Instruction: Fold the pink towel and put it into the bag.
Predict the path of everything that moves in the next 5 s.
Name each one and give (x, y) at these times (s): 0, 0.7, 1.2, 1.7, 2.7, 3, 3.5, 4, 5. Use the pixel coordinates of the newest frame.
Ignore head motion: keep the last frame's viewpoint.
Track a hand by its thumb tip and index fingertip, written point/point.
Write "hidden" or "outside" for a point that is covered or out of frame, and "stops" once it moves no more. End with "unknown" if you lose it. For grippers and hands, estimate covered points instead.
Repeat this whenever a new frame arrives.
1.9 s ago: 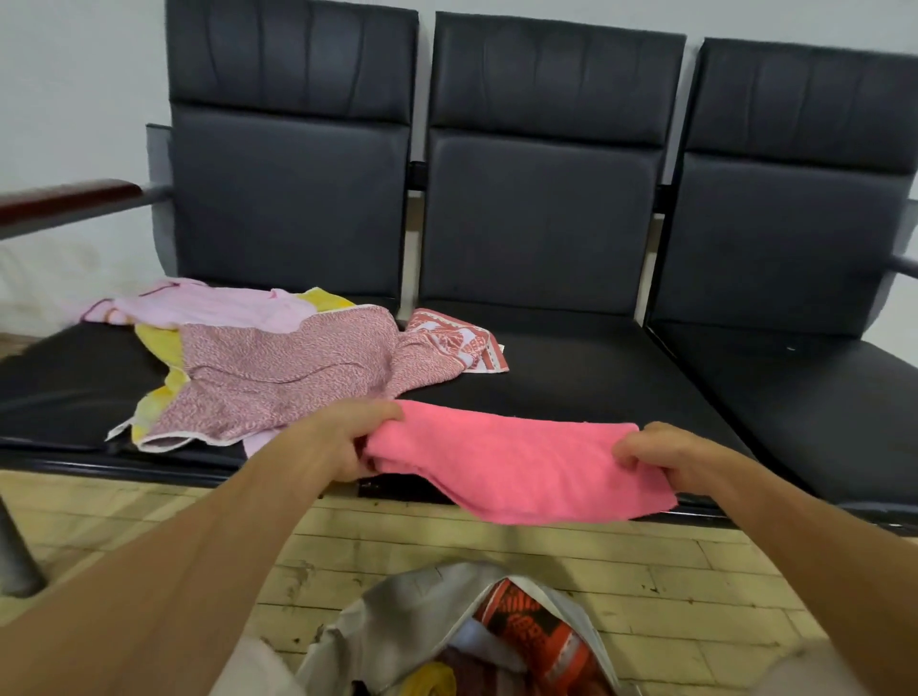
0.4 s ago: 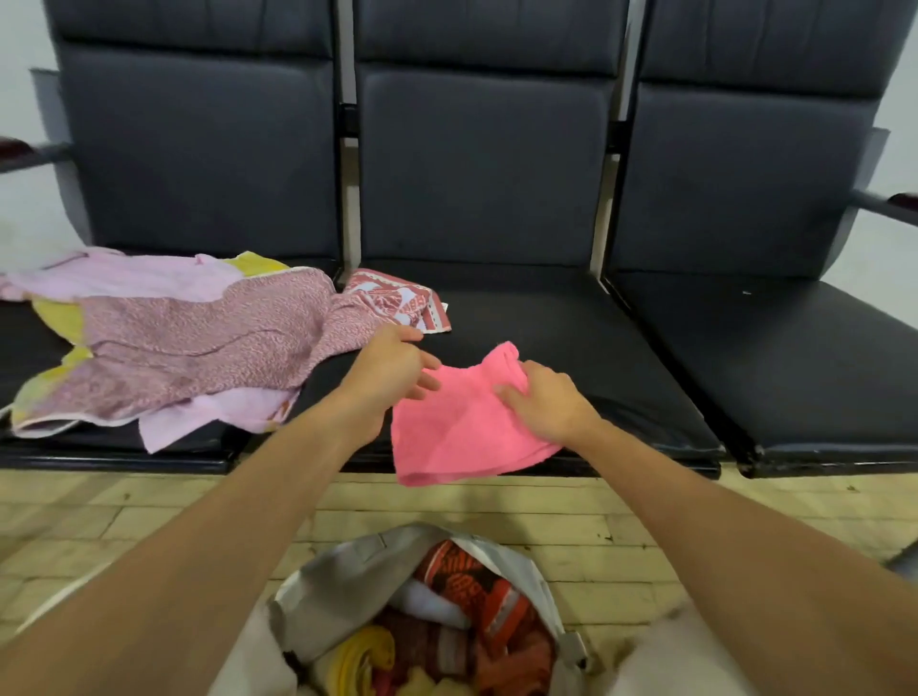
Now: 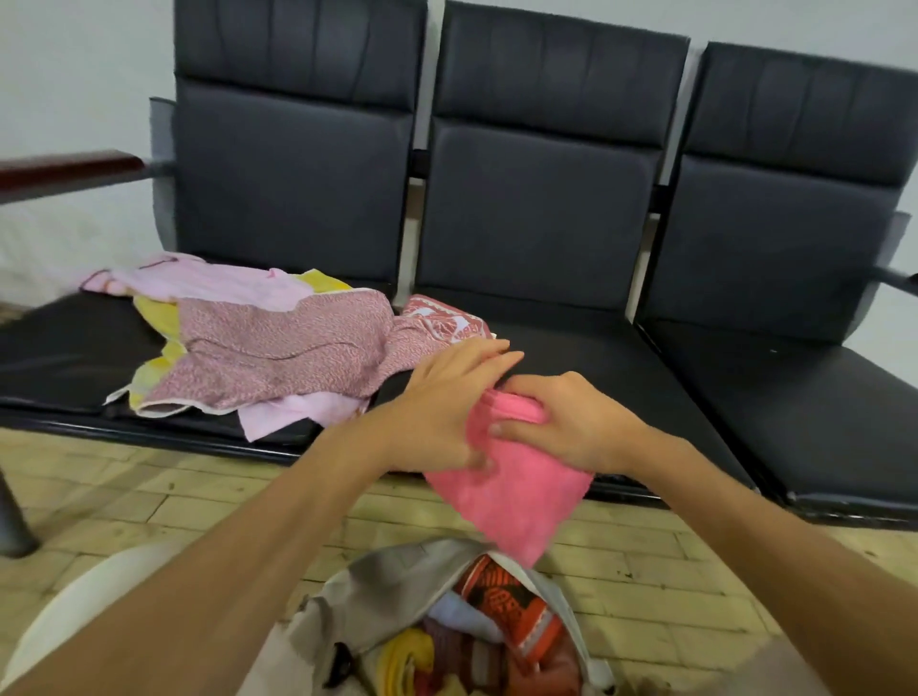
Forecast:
bright pink towel: (511, 476) (543, 513) (562, 452) (584, 471) (567, 474) (549, 465) (562, 478) (542, 525) (604, 444)
left hand: (495, 455)/(521, 347) (512, 488)/(481, 466) (498, 383)/(509, 364) (512, 378)/(541, 360) (516, 409)/(534, 395) (498, 403)/(501, 384) (514, 428)/(514, 419) (532, 457)/(569, 428) (525, 403)/(542, 368)
right hand: (487, 426)/(489, 410) (592, 485)/(589, 478) (614, 384)/(608, 357) (646, 396)/(626, 372) (625, 390)/(606, 377) (614, 477)/(593, 397) (629, 489)/(609, 429) (550, 496)/(534, 465) (665, 435)/(644, 382)

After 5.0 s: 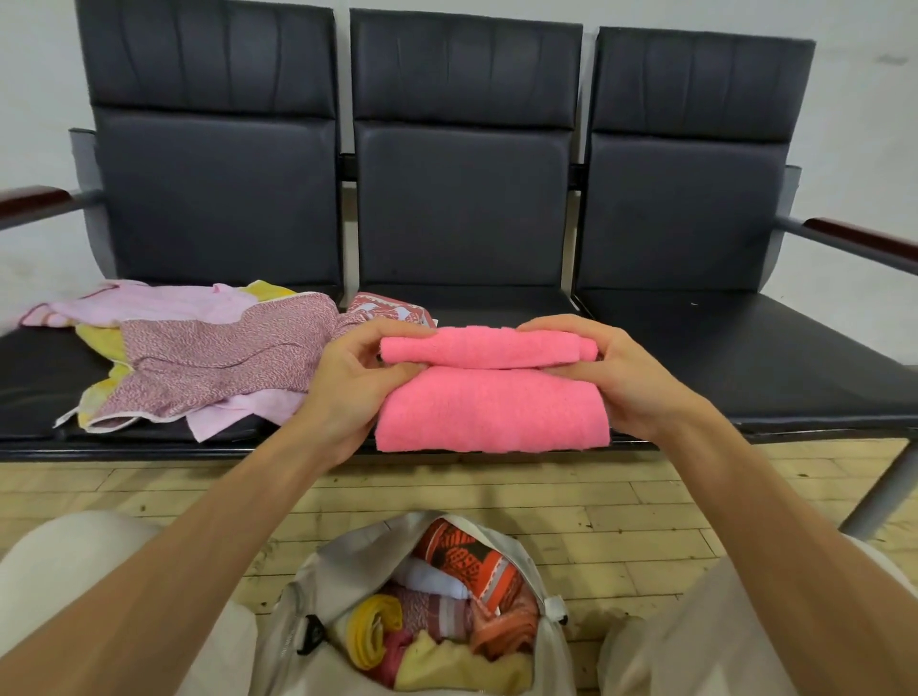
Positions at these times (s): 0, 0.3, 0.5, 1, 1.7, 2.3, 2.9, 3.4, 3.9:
bright pink towel: (492, 390) (487, 392) (486, 382) (505, 390) (484, 419) (483, 467) (470, 549) (471, 637) (477, 638)
left hand: (424, 366)/(430, 333) (418, 373)/(435, 340) (416, 373)/(432, 338) (446, 365)/(480, 380) (432, 434)/(453, 392) (471, 482)/(465, 469) (422, 578)/(435, 550) (427, 620)/(441, 583) (444, 635)/(461, 587)
right hand: (542, 376)/(520, 334) (533, 355)/(517, 336) (532, 364)/(516, 337) (543, 365)/(539, 318) (508, 395)/(487, 355) (476, 484)/(468, 451) (511, 586)/(487, 549) (484, 656)/(483, 599) (506, 615)/(489, 605)

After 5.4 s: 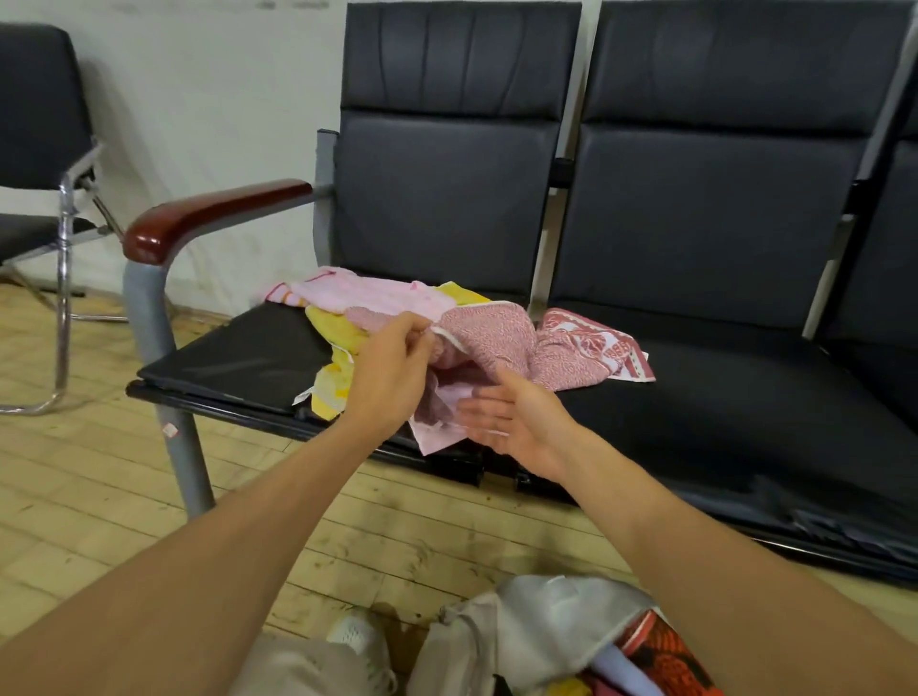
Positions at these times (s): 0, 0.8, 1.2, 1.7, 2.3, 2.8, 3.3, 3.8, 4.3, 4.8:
speckled pink towel with leaf border: (495, 344) (620, 420) (654, 523) (655, 533) (687, 544) (682, 502) (679, 515) (669, 525) (694, 510) (683, 506)
left hand: (427, 330)/(435, 333) (770, 409)/(795, 395) (649, 460)/(646, 455) (575, 456)/(560, 456) (669, 437)/(663, 436) (675, 344)/(681, 351) (601, 330)/(562, 322) (633, 376)/(632, 351) (590, 359)/(609, 349) (592, 364)/(578, 358)
right hand: (491, 367)/(467, 398) (757, 347)/(734, 322) (832, 459)/(822, 442) (871, 480)/(870, 473) (884, 494)/(870, 500) outside outside outside outside outside

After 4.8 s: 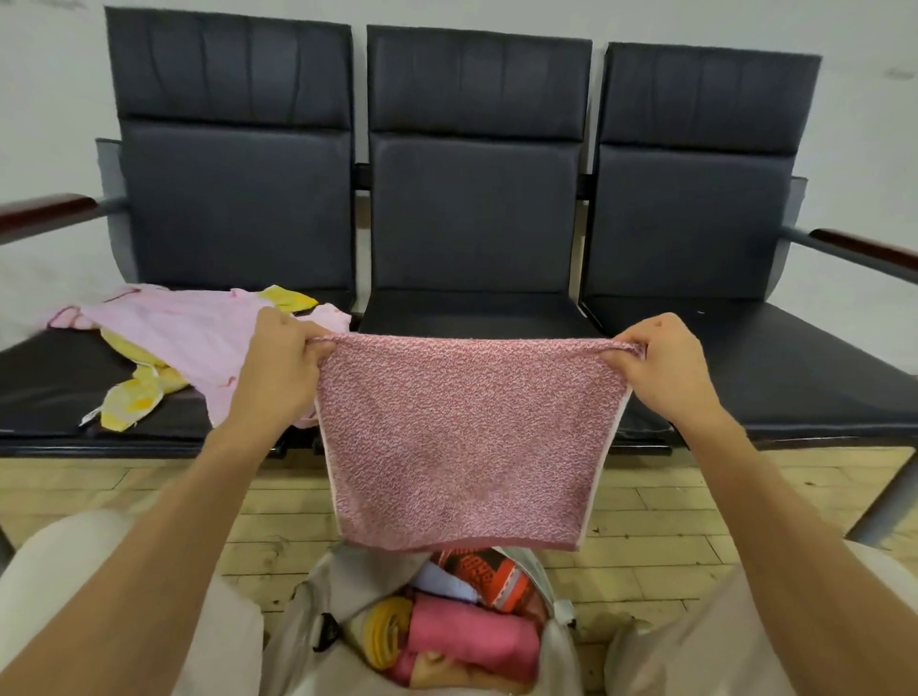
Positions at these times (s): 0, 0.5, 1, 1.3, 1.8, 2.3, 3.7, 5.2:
speckled pink towel with leaf border: (466, 438) (471, 465) (478, 488) (471, 425) (465, 434) (484, 426) (473, 412) (459, 394)
left hand: (323, 332)/(321, 330) (375, 347)/(391, 364) (329, 309)/(351, 315) (302, 292)/(307, 298) (323, 310)/(317, 307) (326, 310)/(331, 319) (317, 286)/(319, 293) (382, 383)/(397, 381)
right hand: (607, 347)/(609, 342) (561, 403)/(560, 420) (628, 318)/(610, 327) (638, 306)/(632, 310) (632, 321)/(627, 321) (640, 313)/(631, 326) (627, 300)/(625, 305) (552, 389)/(542, 389)

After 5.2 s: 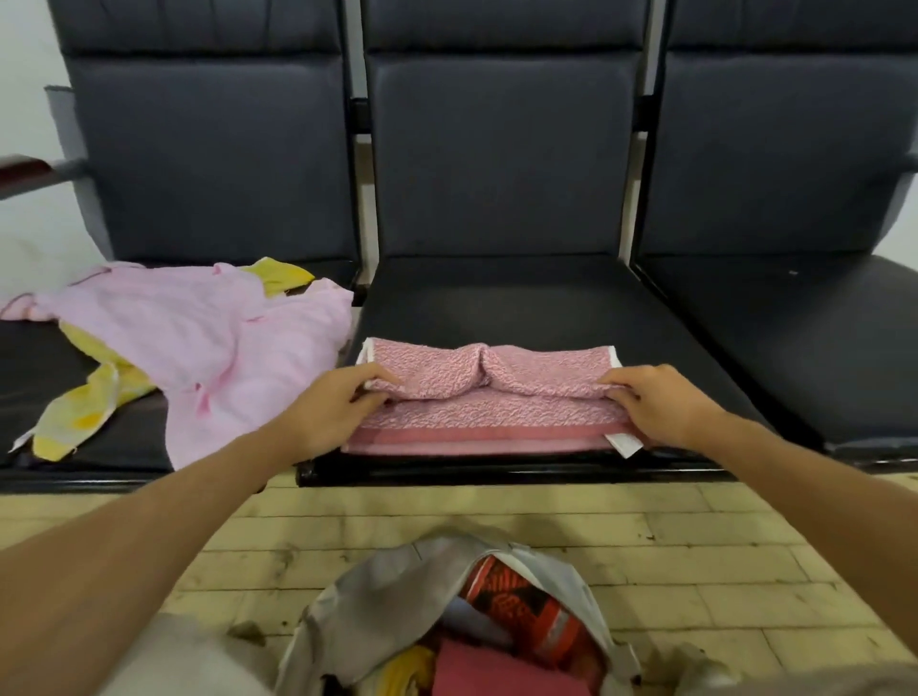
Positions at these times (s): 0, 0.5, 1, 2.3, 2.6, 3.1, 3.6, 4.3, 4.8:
speckled pink towel with leaf border: (488, 399) (502, 405) (498, 401) (559, 430) (528, 417) (471, 599) (516, 534) (550, 487) (568, 475)
left hand: (386, 389)/(404, 386) (372, 405)/(394, 400) (387, 403)/(339, 392) (548, 406)/(561, 385) (485, 392)/(487, 357) (467, 543)/(488, 442) (475, 492)/(452, 474) (426, 409)/(448, 361) (444, 381)/(478, 344)
right hand: (612, 388)/(596, 386) (638, 394)/(648, 427) (631, 398)/(648, 406) (586, 380)/(580, 415) (562, 374)/(559, 362) (470, 520)/(446, 502) (603, 499)/(615, 484) (645, 391)/(612, 362) (658, 399)/(637, 368)

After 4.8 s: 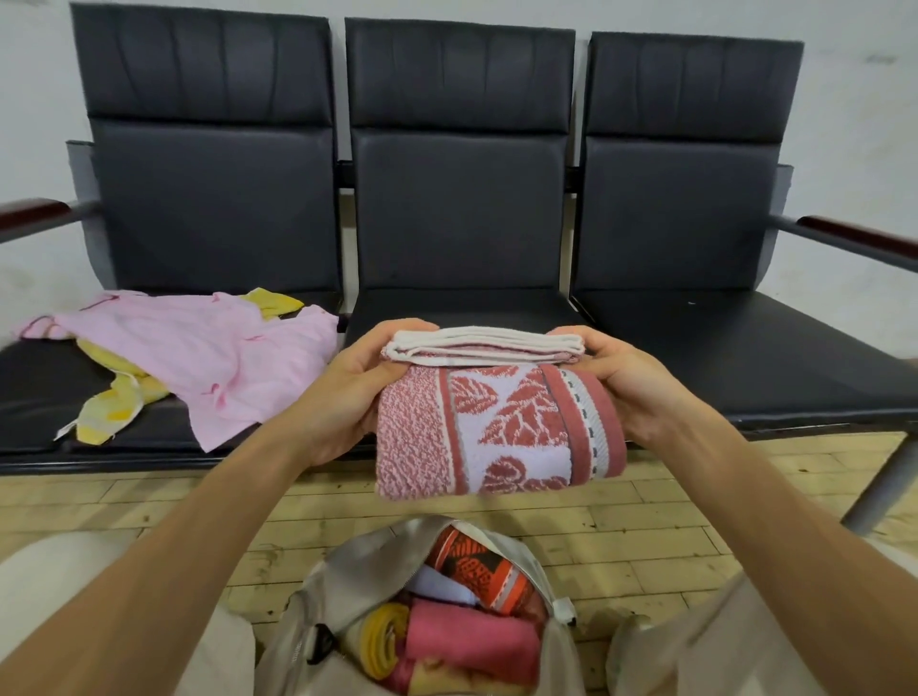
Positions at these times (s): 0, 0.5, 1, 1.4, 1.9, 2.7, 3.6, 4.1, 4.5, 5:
speckled pink towel with leaf border: (496, 413) (491, 427) (478, 422) (478, 416) (501, 408) (498, 399) (506, 452) (482, 477) (485, 508) (511, 562)
left hand: (419, 355)/(439, 331) (421, 358)/(435, 387) (421, 373)/(407, 330) (432, 381)/(436, 380) (437, 373)/(436, 353) (423, 365)/(447, 373) (458, 443)/(475, 365) (455, 516)/(466, 497) (440, 535)/(462, 505) (427, 602)/(435, 529)
right hand: (552, 368)/(538, 348) (567, 377)/(542, 385) (537, 357)/(532, 343) (539, 425)/(526, 414) (546, 395)/(545, 356) (554, 386)/(538, 366) (511, 479)/(494, 432) (487, 500)/(471, 446) (516, 549)/(490, 502) (544, 584)/(524, 545)

